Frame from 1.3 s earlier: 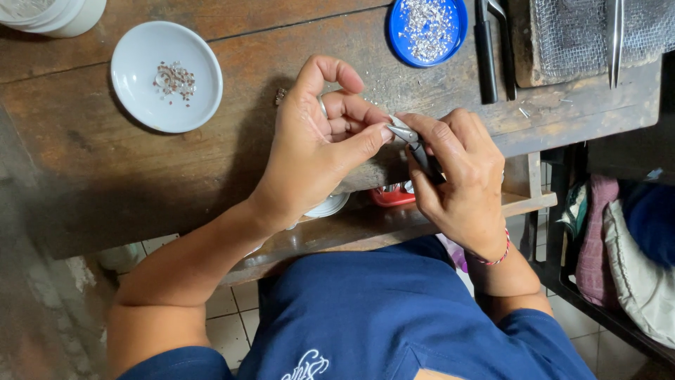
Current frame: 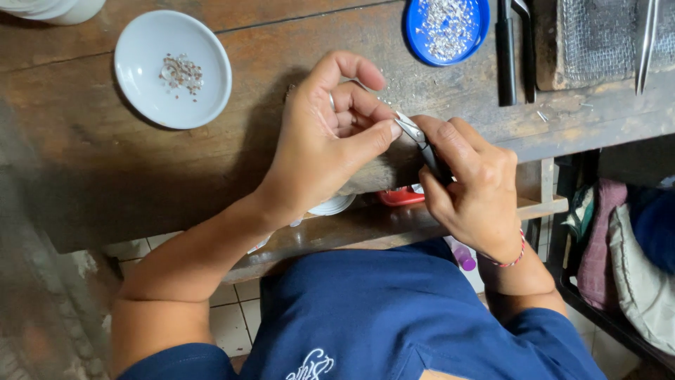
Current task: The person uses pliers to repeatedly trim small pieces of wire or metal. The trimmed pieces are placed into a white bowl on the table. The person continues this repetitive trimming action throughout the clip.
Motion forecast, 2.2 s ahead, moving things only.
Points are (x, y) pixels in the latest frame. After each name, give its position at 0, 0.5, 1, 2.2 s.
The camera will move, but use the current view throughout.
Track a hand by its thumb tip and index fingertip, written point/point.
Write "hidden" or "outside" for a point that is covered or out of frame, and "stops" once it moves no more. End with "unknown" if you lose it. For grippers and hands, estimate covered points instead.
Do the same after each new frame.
black-handled cutting pliers: (426, 148) (427, 146) (437, 157) (434, 159)
tiny silver metal piece: (397, 117) (387, 124) (390, 135) (389, 134)
left hand: (398, 125)/(381, 90) (385, 132)/(398, 117) (384, 128)/(385, 123) (386, 130)/(365, 110)
right hand: (435, 169)/(413, 123) (438, 169)/(415, 125) (447, 157)/(416, 131) (448, 149)/(409, 131)

